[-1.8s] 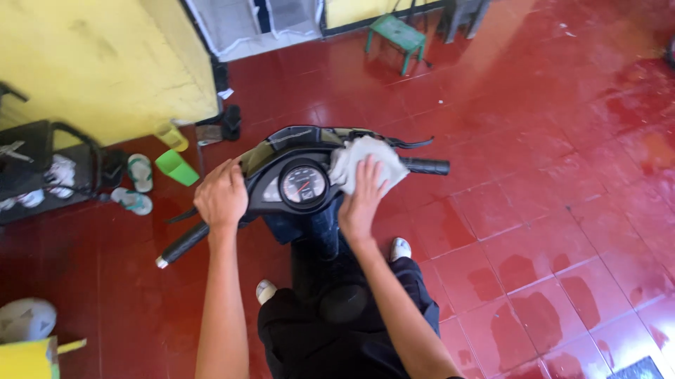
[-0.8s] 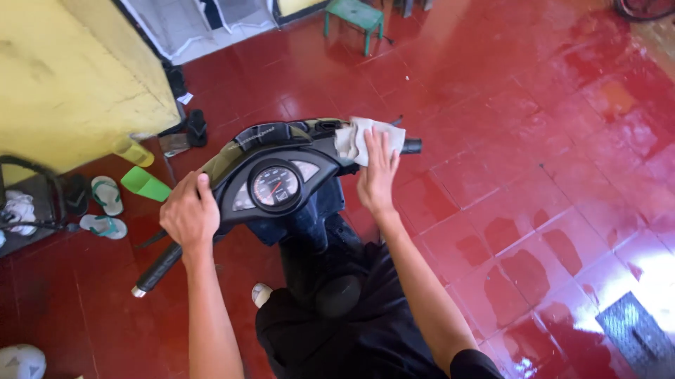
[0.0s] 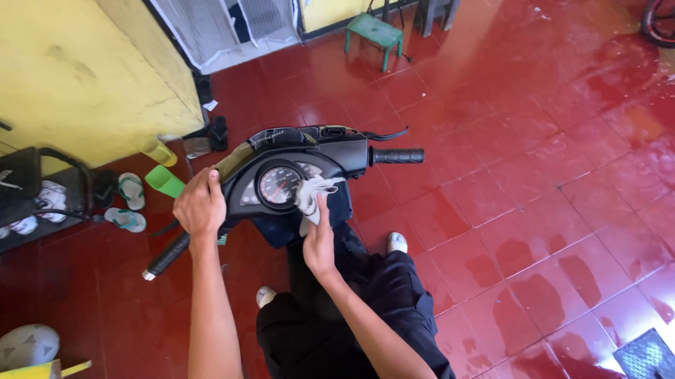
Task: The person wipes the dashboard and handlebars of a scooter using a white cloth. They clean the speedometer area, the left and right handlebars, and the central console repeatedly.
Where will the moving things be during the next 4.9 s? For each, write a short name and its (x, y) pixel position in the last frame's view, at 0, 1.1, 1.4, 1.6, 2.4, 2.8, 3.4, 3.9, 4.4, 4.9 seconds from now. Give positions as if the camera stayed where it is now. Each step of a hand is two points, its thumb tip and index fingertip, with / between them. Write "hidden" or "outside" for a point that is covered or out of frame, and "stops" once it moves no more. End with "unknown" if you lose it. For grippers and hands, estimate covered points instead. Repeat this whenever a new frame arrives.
white cloth: (313, 198) (327, 200) (324, 215) (324, 228) (319, 259) (297, 214) (280, 258) (285, 235) (272, 224) (264, 250)
left hand: (214, 174)/(213, 173) (214, 175)/(214, 172) (214, 175)/(213, 173) (204, 178)/(200, 172) (310, 250)/(307, 245) (286, 210)/(289, 205) (263, 253)/(264, 251) (273, 238)/(279, 235) (255, 211)/(259, 207) (243, 258)/(248, 251)
right hand: (316, 222)/(320, 195) (330, 190)/(326, 190) (334, 201)/(332, 200) (332, 220)/(327, 216) (335, 247)/(343, 215) (339, 250)/(344, 217) (326, 237)/(324, 210) (338, 225)/(330, 210) (348, 222)/(343, 204) (346, 227)/(343, 207)

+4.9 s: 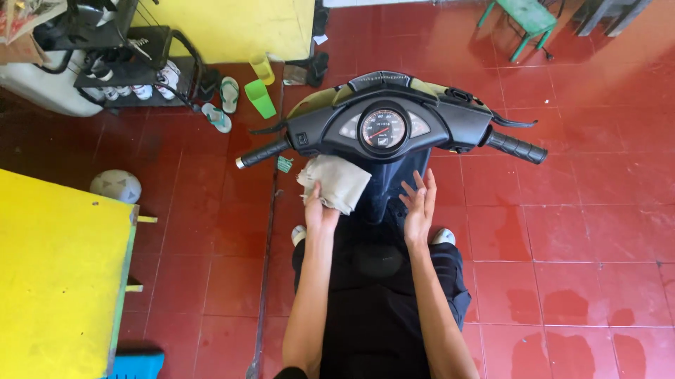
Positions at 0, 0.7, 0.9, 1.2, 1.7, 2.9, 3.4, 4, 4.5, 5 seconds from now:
white cloth: (334, 182) (311, 176) (299, 177) (332, 194) (354, 200) (308, 112) (306, 76) (278, 92) outside (379, 61)
scooter handlebar with speedometer: (383, 130) (383, 130) (383, 130) (383, 130) (383, 130) (392, 118) (394, 122) (392, 127) stops
left hand: (315, 180)/(320, 176) (296, 173)/(298, 170) (285, 173)/(285, 172) (313, 184)/(311, 179) (316, 171)/(311, 149) (288, 143)/(278, 112) (287, 145)/(275, 123) (291, 148)/(275, 129) (283, 142)/(279, 115) (290, 146)/(281, 118)
right hand: (426, 190)/(431, 171) (428, 193)/(431, 175) (414, 194)/(415, 175) (386, 195)/(369, 186) (375, 193)/(376, 183) (318, 125)/(319, 101) (308, 94)/(303, 84) (293, 96)/(288, 87) (419, 18)/outside (392, 67)/(389, 64)

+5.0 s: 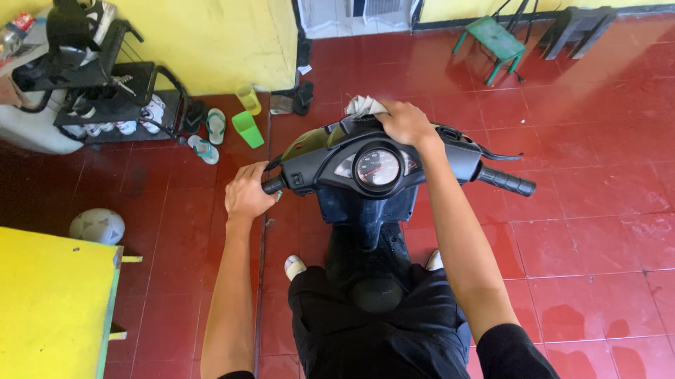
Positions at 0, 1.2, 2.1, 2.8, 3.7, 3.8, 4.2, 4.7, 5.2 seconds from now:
white cloth: (365, 107) (483, 150) (480, 160) (479, 171) (528, 116) (461, 143) (453, 140) (425, 127) (530, 104)
scooter handlebar with speedometer: (378, 167) (368, 169) (368, 170) (364, 170) (359, 172) (357, 174) (356, 180) (360, 178) (365, 174)
left hand: (276, 193)/(266, 164) (270, 192)/(259, 165) (269, 191)/(260, 164) (266, 190)/(259, 163) (478, 172)/(475, 143) (479, 168)/(471, 145) (475, 169)/(470, 149) (472, 170)/(472, 160) (475, 151)/(466, 133)
right hand: (378, 115)/(375, 109) (480, 161)/(488, 165) (470, 190)/(485, 153) (478, 183)/(489, 168) (511, 141)/(512, 139) (470, 152)/(473, 158) (462, 152)/(467, 159) (440, 137)/(430, 120) (522, 123)/(522, 113)

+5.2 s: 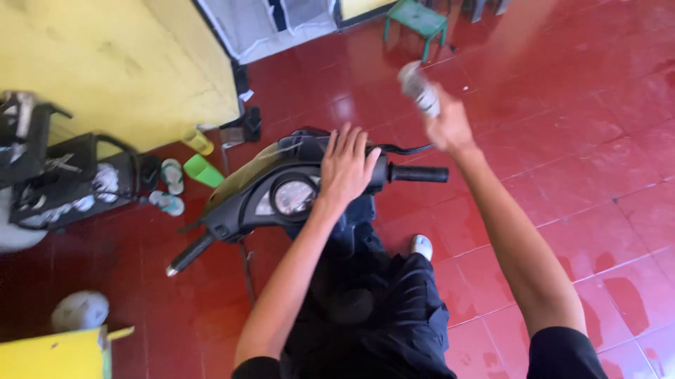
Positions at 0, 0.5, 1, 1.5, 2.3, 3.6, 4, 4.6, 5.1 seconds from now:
white cloth: (419, 88) (388, 140) (401, 121) (356, 120) (376, 133) (388, 147) (393, 130) (390, 145) (390, 146)
left hand: (377, 151)/(365, 136) (375, 159)/(363, 138) (373, 158)/(360, 136) (373, 157)/(359, 146) (373, 159)/(354, 147) stops
right hand: (417, 109)/(417, 98) (394, 150)/(406, 155) (405, 129)/(409, 135) (368, 132)/(365, 130) (379, 142)/(380, 133) (396, 155)/(394, 146) (404, 139)/(401, 126) (399, 151)/(396, 146) (394, 152)/(397, 153)

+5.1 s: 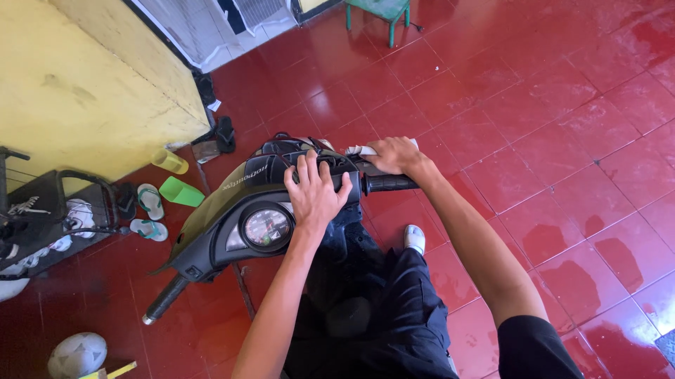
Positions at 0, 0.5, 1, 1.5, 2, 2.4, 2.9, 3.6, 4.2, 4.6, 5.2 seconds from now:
white cloth: (364, 152) (365, 133) (351, 149) (360, 139) (374, 126) (331, 142) (382, 105) (325, 139) (403, 105) (377, 146) (379, 146)
left hand: (344, 172)/(324, 165) (345, 172)/(323, 162) (346, 171)/(323, 164) (341, 173)/(326, 156) (333, 161)/(330, 162) (338, 168)/(342, 162) (330, 166)/(326, 147) (349, 170)/(333, 147) (346, 172)/(334, 155) (346, 172)/(334, 156) (340, 173)/(328, 155)
right hand: (369, 157)/(373, 157) (374, 141)/(373, 131) (358, 154)/(360, 150) (371, 145)/(371, 133) (381, 127)/(382, 120) (340, 143)/(337, 138) (389, 101)/(387, 98) (322, 146)/(331, 154) (395, 118)/(397, 115) (377, 151)/(392, 154) (383, 150)/(391, 151)

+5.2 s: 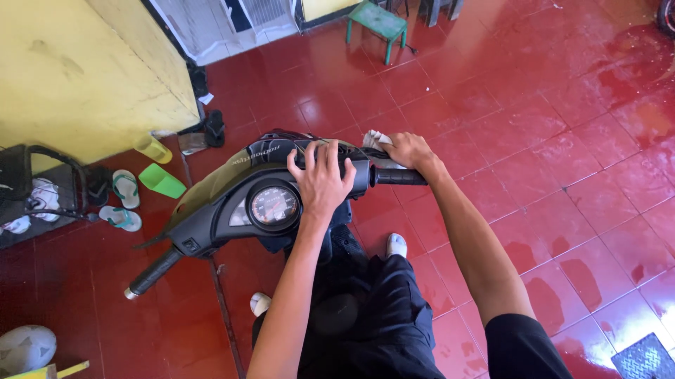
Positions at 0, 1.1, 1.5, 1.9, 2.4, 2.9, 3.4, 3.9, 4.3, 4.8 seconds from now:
white cloth: (378, 143) (376, 145) (375, 145) (377, 138) (368, 124) (366, 142) (365, 138) (353, 130) (382, 138) (371, 145)
left hand: (345, 158)/(336, 138) (353, 158)/(341, 127) (352, 157)/(336, 139) (351, 154)/(332, 151) (355, 157)/(344, 144) (353, 165)/(361, 150) (361, 177)/(368, 163) (362, 177)/(368, 169) (347, 161)/(347, 146) (347, 161)/(345, 143)
right hand: (381, 147)/(388, 150) (377, 148)/(384, 152) (377, 147)/(382, 151) (379, 141)/(383, 140) (376, 123)/(370, 129) (373, 123)/(362, 127) (376, 129)/(366, 133) (361, 136)/(357, 133) (387, 149)/(387, 123) (380, 156)/(385, 141)

